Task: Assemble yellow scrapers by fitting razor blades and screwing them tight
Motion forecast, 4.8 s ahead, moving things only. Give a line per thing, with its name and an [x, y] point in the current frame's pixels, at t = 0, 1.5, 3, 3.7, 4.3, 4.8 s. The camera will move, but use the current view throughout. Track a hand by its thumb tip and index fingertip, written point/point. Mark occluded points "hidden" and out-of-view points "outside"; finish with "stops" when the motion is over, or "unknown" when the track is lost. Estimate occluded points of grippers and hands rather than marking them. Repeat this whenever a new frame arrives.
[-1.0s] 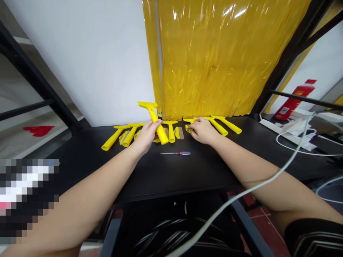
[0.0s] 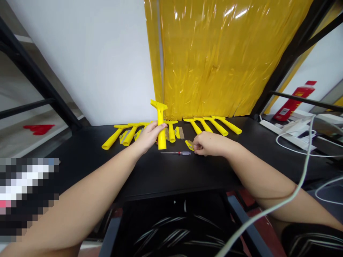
yellow scraper handle: [161, 124] [162, 127] [160, 135] [163, 135] [164, 139] [166, 140]
yellow clamp plate: [190, 145] [180, 154] [196, 154] stops
steel razor blade: [194, 146] [181, 144] [182, 144] [188, 143] [190, 136] [189, 137]
left hand: [167, 124]/[167, 128] [168, 126]/[168, 130] [168, 136]/[164, 137] [168, 138]/[171, 130] [169, 142]/[176, 136] [170, 144]/[178, 138]
right hand: [199, 151]/[199, 153] [192, 155]/[185, 154] [190, 148]/[188, 147] [196, 144]/[190, 143] [185, 136]/[189, 134] [184, 137]/[188, 135]

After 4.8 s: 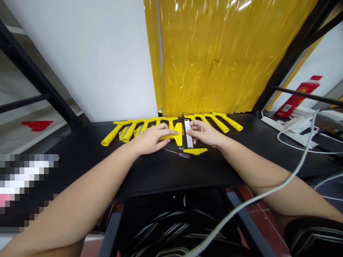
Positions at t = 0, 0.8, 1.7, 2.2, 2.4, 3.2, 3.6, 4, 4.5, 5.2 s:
yellow scraper handle: [165, 137] [169, 139] [168, 139] [168, 139] [169, 135] [170, 139] [172, 141] [169, 140] stops
yellow clamp plate: [195, 151] [195, 151] [195, 151] [195, 151] [195, 151] [195, 151] [195, 151] [195, 151] [195, 150] [184, 136]
steel razor blade: [189, 133] [185, 136] [183, 134] [184, 133] [186, 125] [190, 139] [187, 139] [183, 136] [180, 136] [183, 142]
left hand: [170, 140]/[177, 135] [172, 143]/[184, 138] [171, 139]/[181, 137] [171, 140]/[179, 136] [169, 138]/[175, 130] [171, 143]/[178, 136] [175, 144]/[187, 140] [170, 142]/[181, 138] [169, 142]/[179, 136] [171, 144]/[179, 137]
right hand: [184, 134]/[188, 131] [180, 135]/[186, 132] [188, 140]/[192, 139] [182, 143]/[186, 137] [188, 130]/[191, 127] [185, 131]/[189, 124] [182, 131]/[187, 125] [188, 144]/[191, 138] [199, 157]/[198, 150] [181, 134]/[186, 131]

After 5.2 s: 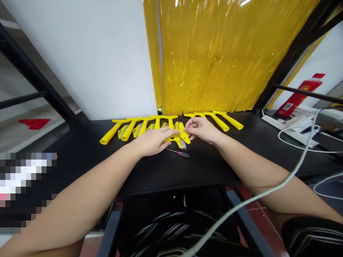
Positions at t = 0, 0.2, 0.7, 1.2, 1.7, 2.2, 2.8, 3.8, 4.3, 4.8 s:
yellow scraper handle: [168, 139] [168, 139] [168, 139] [168, 138] [170, 139] [170, 139] [169, 139] [169, 138] [168, 136] [163, 131]
yellow clamp plate: [184, 134] [182, 135] [182, 134] [182, 134] [183, 135] [183, 135] [183, 135] [181, 135] [181, 133] [174, 126]
steel razor blade: [182, 141] [183, 141] [184, 138] [184, 137] [186, 137] [186, 138] [185, 138] [186, 136] [185, 133] [179, 126]
left hand: [170, 143]/[178, 135] [171, 143]/[179, 135] [171, 141]/[178, 137] [170, 141]/[178, 136] [171, 141]/[181, 138] [171, 141]/[181, 139] [171, 141]/[181, 138] [171, 141]/[179, 138] [170, 138]/[180, 136] [165, 133]/[173, 129]
right hand: [180, 132]/[186, 129] [177, 133]/[184, 130] [182, 131]/[186, 129] [183, 132]/[185, 129] [183, 133]/[186, 130] [182, 133]/[186, 132] [183, 131]/[184, 132] [181, 130]/[183, 131] [179, 126]/[183, 131] [182, 148]/[178, 146]

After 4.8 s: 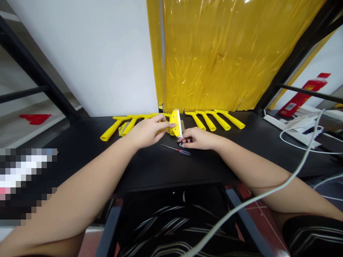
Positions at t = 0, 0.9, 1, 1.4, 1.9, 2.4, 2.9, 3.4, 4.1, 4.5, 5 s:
yellow scraper handle: [163, 128] [164, 131] [164, 132] [169, 136] [170, 137] [162, 130] [162, 130] [164, 131] [168, 130] stops
yellow clamp plate: [175, 124] [175, 127] [175, 128] [182, 134] [183, 134] [173, 125] [173, 125] [175, 124] [179, 122] [178, 120] [175, 119]
steel razor blade: [180, 124] [179, 127] [180, 128] [186, 135] [188, 135] [177, 125] [177, 125] [179, 123] [182, 119] [181, 118] [179, 116]
left hand: [166, 130]/[174, 126] [166, 133]/[175, 130] [166, 134]/[175, 131] [171, 138]/[181, 136] [172, 137]/[182, 137] [164, 131]/[171, 129] [164, 132]/[171, 129] [168, 133]/[175, 129] [169, 131]/[177, 126] [171, 130]/[177, 124] [170, 130]/[176, 123]
right hand: [182, 146]/[178, 144] [188, 143]/[187, 145] [185, 140]/[186, 141] [183, 126]/[184, 127] [180, 125]/[187, 120] [183, 147]/[182, 145] [180, 147]/[180, 148] [178, 133]/[179, 133] [177, 127]/[184, 126] [176, 124]/[183, 125] [177, 124]/[180, 124]

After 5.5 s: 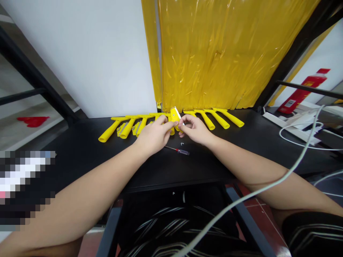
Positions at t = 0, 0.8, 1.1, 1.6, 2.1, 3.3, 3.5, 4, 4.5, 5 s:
yellow scraper handle: [167, 129] [169, 131] [169, 129] [164, 129] [161, 128] [157, 140] [157, 140] [156, 138] [152, 135] [152, 133]
yellow clamp plate: [176, 119] [181, 128] [181, 129] [176, 122] [174, 120] [175, 119] [174, 118] [172, 118] [165, 114] [163, 113]
steel razor blade: [179, 116] [185, 128] [186, 129] [179, 121] [178, 119] [179, 115] [178, 114] [176, 115] [167, 112] [166, 111]
small purple-handled screwdriver: [178, 151] [178, 151] [178, 151] [178, 151] [178, 151] [178, 151] [178, 151] [178, 151] [180, 142] [187, 125]
tiny silver screw: [182, 143] [182, 143] [182, 143] [182, 143] [181, 143] [180, 124] [180, 125] hidden hidden hidden
left hand: [170, 131]/[176, 124] [172, 134]/[181, 130] [171, 135]/[181, 136] [166, 130]/[174, 129] [168, 129]/[173, 126] [174, 128]/[169, 121] [172, 128]/[168, 120] [170, 125]/[166, 119] [164, 123]/[159, 115] [163, 121]/[158, 113]
right hand: [174, 127]/[181, 125] [179, 126]/[183, 123] [179, 125]/[183, 124] [184, 138]/[183, 137] [183, 145]/[181, 146] [178, 124]/[182, 125] [178, 126]/[182, 126] [177, 128]/[187, 126] [184, 145]/[187, 145] [187, 129]/[191, 128]

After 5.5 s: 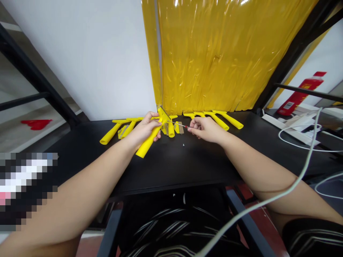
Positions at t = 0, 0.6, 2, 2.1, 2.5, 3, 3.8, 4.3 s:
small purple-handled screwdriver: [187, 127] [187, 125] [186, 122] [187, 122] [187, 122] [186, 123] [185, 124] [185, 134]
right hand: [188, 130]/[192, 131] [186, 125]/[190, 130] [185, 125]/[188, 123] [186, 124]/[190, 124] [186, 124]/[189, 125] [187, 122]/[191, 130] [185, 125]/[189, 132] [189, 140]/[188, 143]

